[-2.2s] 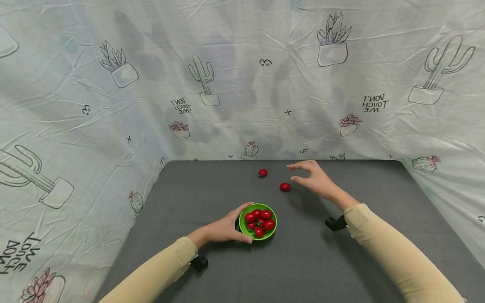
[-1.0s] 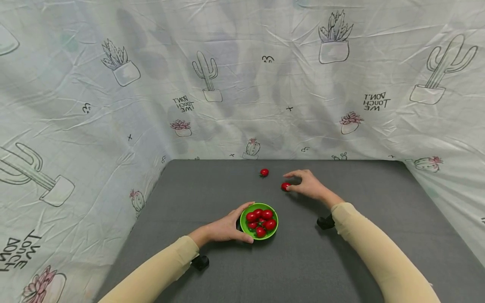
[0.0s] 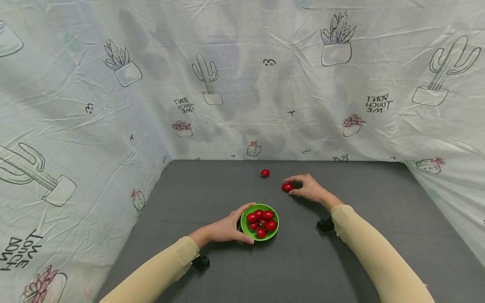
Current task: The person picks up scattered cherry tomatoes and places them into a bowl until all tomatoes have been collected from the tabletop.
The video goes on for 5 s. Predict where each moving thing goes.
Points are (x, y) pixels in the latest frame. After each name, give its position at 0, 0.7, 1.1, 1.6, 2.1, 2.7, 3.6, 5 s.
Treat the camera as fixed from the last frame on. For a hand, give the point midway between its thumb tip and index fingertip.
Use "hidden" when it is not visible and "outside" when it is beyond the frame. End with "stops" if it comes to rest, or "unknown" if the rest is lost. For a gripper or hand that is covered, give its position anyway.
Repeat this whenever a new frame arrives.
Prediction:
red cherry tomato: (287, 187) (287, 186) (287, 186) (288, 184) (284, 182) (276, 189) (267, 201) (259, 227)
right hand: (286, 187) (286, 187) (286, 187) (286, 185) (281, 184) (273, 190) (265, 205) (259, 228)

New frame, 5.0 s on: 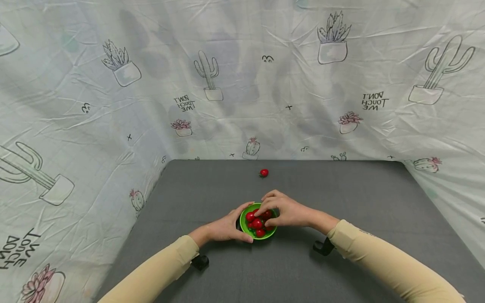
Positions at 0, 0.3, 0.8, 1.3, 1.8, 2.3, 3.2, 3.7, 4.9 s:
right hand: (258, 223) (258, 220) (262, 208) (268, 193) (271, 177) (270, 168) (262, 175) (263, 177) (263, 179)

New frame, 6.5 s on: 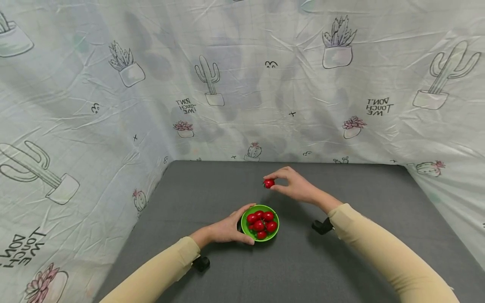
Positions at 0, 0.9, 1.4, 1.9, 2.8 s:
red cherry tomato: (269, 183) (264, 198) (262, 206) stops
right hand: (266, 184) (261, 202) (258, 209) stops

